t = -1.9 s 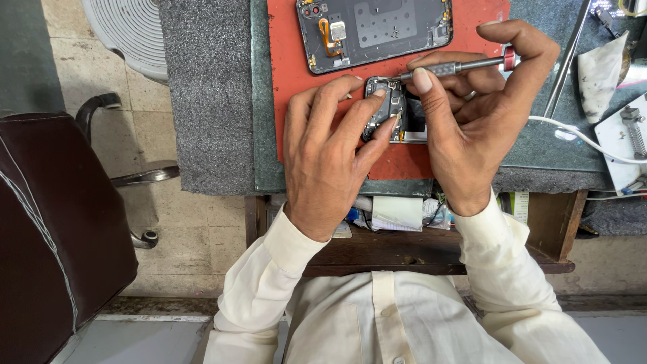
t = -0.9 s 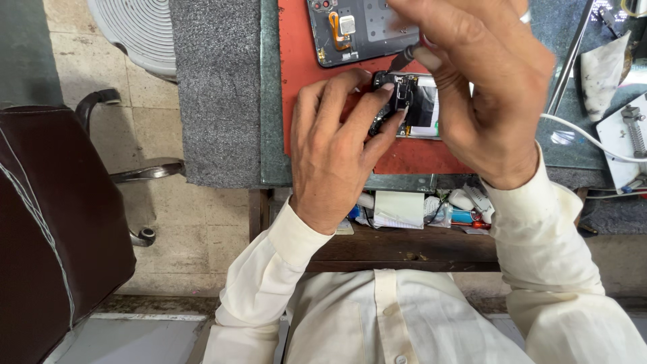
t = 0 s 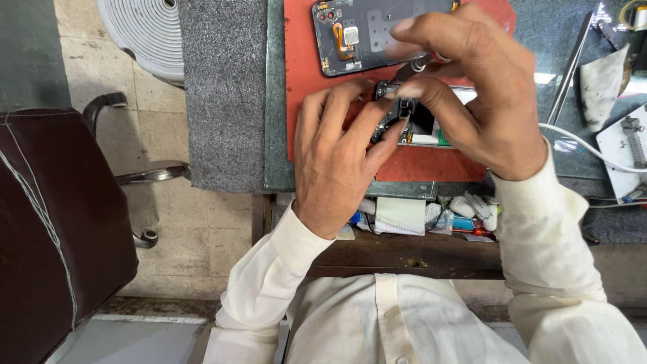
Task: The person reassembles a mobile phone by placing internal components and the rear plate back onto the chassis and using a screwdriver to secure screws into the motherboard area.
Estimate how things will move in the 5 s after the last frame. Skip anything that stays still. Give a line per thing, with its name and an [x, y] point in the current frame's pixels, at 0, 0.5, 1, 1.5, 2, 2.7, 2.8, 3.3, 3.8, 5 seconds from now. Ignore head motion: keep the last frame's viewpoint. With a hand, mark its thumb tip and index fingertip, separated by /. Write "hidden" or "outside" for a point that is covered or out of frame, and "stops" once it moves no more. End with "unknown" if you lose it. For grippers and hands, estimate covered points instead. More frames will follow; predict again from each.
silver precision screwdriver with red cap: [417, 65] [406, 68] [402, 71] [504, 17] [466, 19] [421, 20] [493, 29] [491, 106] [488, 106] [474, 104]
opened phone chassis with battery: [430, 116] [423, 118] [424, 117] [446, 121] [439, 121] stops
right hand: [409, 78]/[406, 48] [400, 82]/[393, 47] [418, 75]/[399, 51] [467, 46]/outside outside/[451, 5] [450, 27]/outside [462, 49]/[546, 15] [458, 104]/[521, 105] [456, 104]/[517, 100] [453, 101]/[500, 90]

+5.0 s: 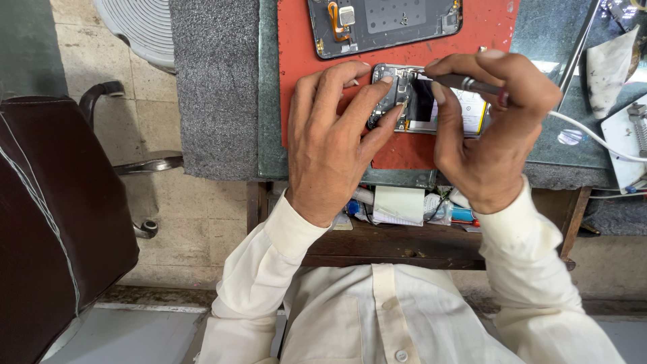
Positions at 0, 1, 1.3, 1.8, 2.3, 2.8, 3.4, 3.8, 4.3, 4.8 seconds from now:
silver precision screwdriver with red cap: [466, 83] [446, 53] [445, 56] [439, 60] [432, 63] [443, 52] [477, 2] [501, 41] [469, 70] [471, 79]
right hand: [447, 82]/[491, 65] [456, 61]/[458, 37] [444, 71]/[450, 41] [452, 67]/[454, 38] [454, 72]/[434, 52] [441, 61]/[456, 30] [450, 26]/outside [461, 67]/[548, 21] [438, 85]/[517, 42] [436, 96]/[513, 53]

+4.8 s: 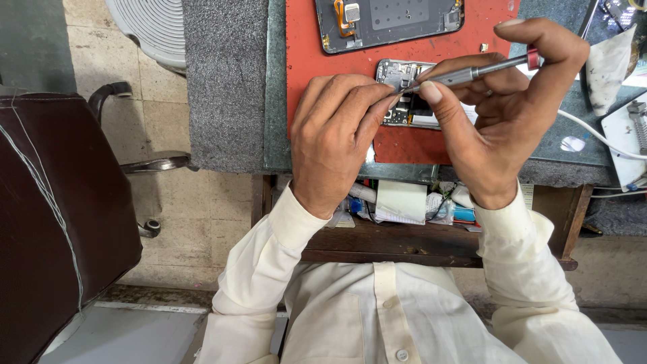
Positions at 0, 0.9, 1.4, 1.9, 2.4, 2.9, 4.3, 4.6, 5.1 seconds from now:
silver precision screwdriver with red cap: [471, 74] [460, 90] [456, 92] [467, 86] [457, 84] [439, 89] [437, 86] [425, 89] [421, 96]
left hand: [389, 100]/[386, 87] [389, 104]/[386, 89] [386, 104]/[387, 81] [380, 89]/[367, 90] [362, 79]/[354, 92] [361, 79]/[353, 87] [372, 82]/[360, 90] stops
right hand: [437, 91]/[510, 47] [426, 100]/[496, 69] [427, 95]/[485, 72] [445, 88]/[497, 56] [439, 87]/[481, 54] [459, 90]/[455, 63] [423, 101]/[421, 84] [427, 98]/[429, 71] [437, 98]/[431, 83]

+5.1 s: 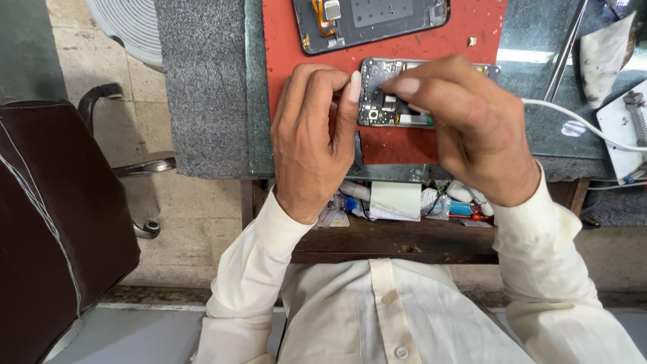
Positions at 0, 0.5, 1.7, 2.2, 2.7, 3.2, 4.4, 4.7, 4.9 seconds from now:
silver precision screwdriver with red cap: [406, 99] [410, 98] [479, 100] [472, 106] [487, 113] [479, 126] [458, 127] [463, 125] [447, 126]
left hand: [353, 84]/[343, 88] [356, 87]/[346, 91] [392, 127]/[388, 121] [393, 127]/[391, 122] [396, 125]/[397, 112] [396, 122]/[400, 108] [399, 123]/[401, 99] [371, 99]/[381, 73] [364, 94]/[373, 71]
right hand: [424, 99]/[413, 87] [434, 97]/[417, 79] [450, 107]/[527, 62] [449, 108]/[513, 86] [442, 120]/[537, 82] [440, 127]/[523, 104] [440, 123]/[496, 101] [446, 125]/[506, 102] [432, 127]/[473, 101]

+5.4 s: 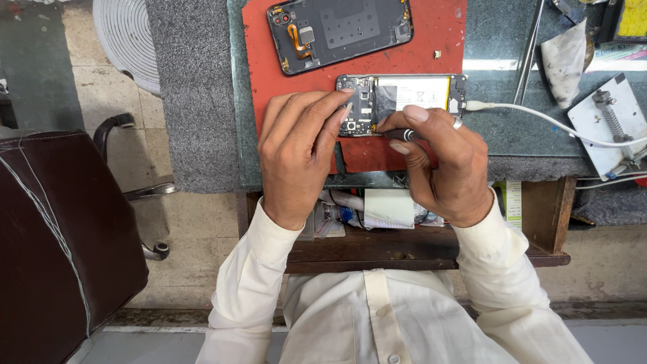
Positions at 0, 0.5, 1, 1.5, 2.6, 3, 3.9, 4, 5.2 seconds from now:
silver precision screwdriver with red cap: [404, 134] [399, 134] [391, 132] [387, 129] [380, 136] [393, 117] [416, 55] [411, 71] [402, 95]
left hand: [343, 112]/[346, 90] [344, 113]/[347, 92] [341, 114]/[347, 92] [341, 115]/[346, 91] [340, 111]/[342, 90] [336, 108]/[337, 87] [332, 104]/[319, 76] [337, 105]/[322, 78] [339, 111]/[336, 102]
right hand: [396, 134]/[412, 111] [395, 136]/[404, 106] [416, 141]/[387, 111] [384, 138]/[380, 117] [390, 140]/[378, 120] [389, 124]/[392, 86] [398, 66]/[438, 42] [395, 77]/[439, 52] [388, 100]/[424, 72]

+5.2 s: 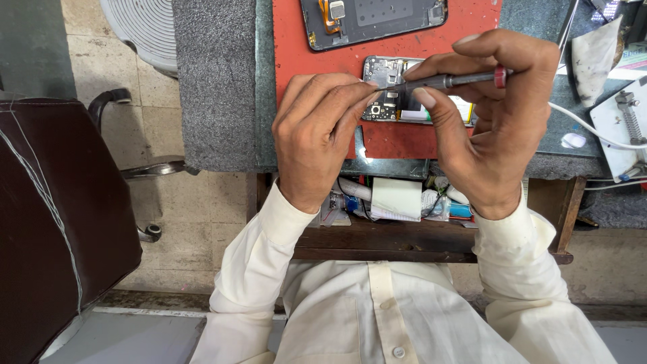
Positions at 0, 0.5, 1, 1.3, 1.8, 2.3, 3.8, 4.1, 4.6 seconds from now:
silver precision screwdriver with red cap: [445, 81] [452, 84] [452, 85] [448, 90] [432, 93] [399, 105] hidden hidden hidden
opened phone chassis with battery: [419, 93] [420, 92] [421, 91] [419, 91] [417, 88] [418, 88] [406, 82] [399, 81] [400, 83]
left hand: [368, 96]/[368, 86] [369, 98]/[370, 87] [372, 99]/[371, 87] [373, 99]/[373, 87] [359, 85]/[360, 66] [349, 75]/[348, 70] [355, 86]/[352, 71] [356, 92]/[356, 70] [359, 98]/[360, 76]
right hand: [426, 87]/[476, 57] [428, 84]/[485, 64] [433, 89]/[487, 66] [427, 92]/[478, 69] [417, 94]/[461, 64] [383, 105]/[407, 68] [377, 119]/[363, 98] [371, 130]/[362, 100] [379, 117]/[354, 107]

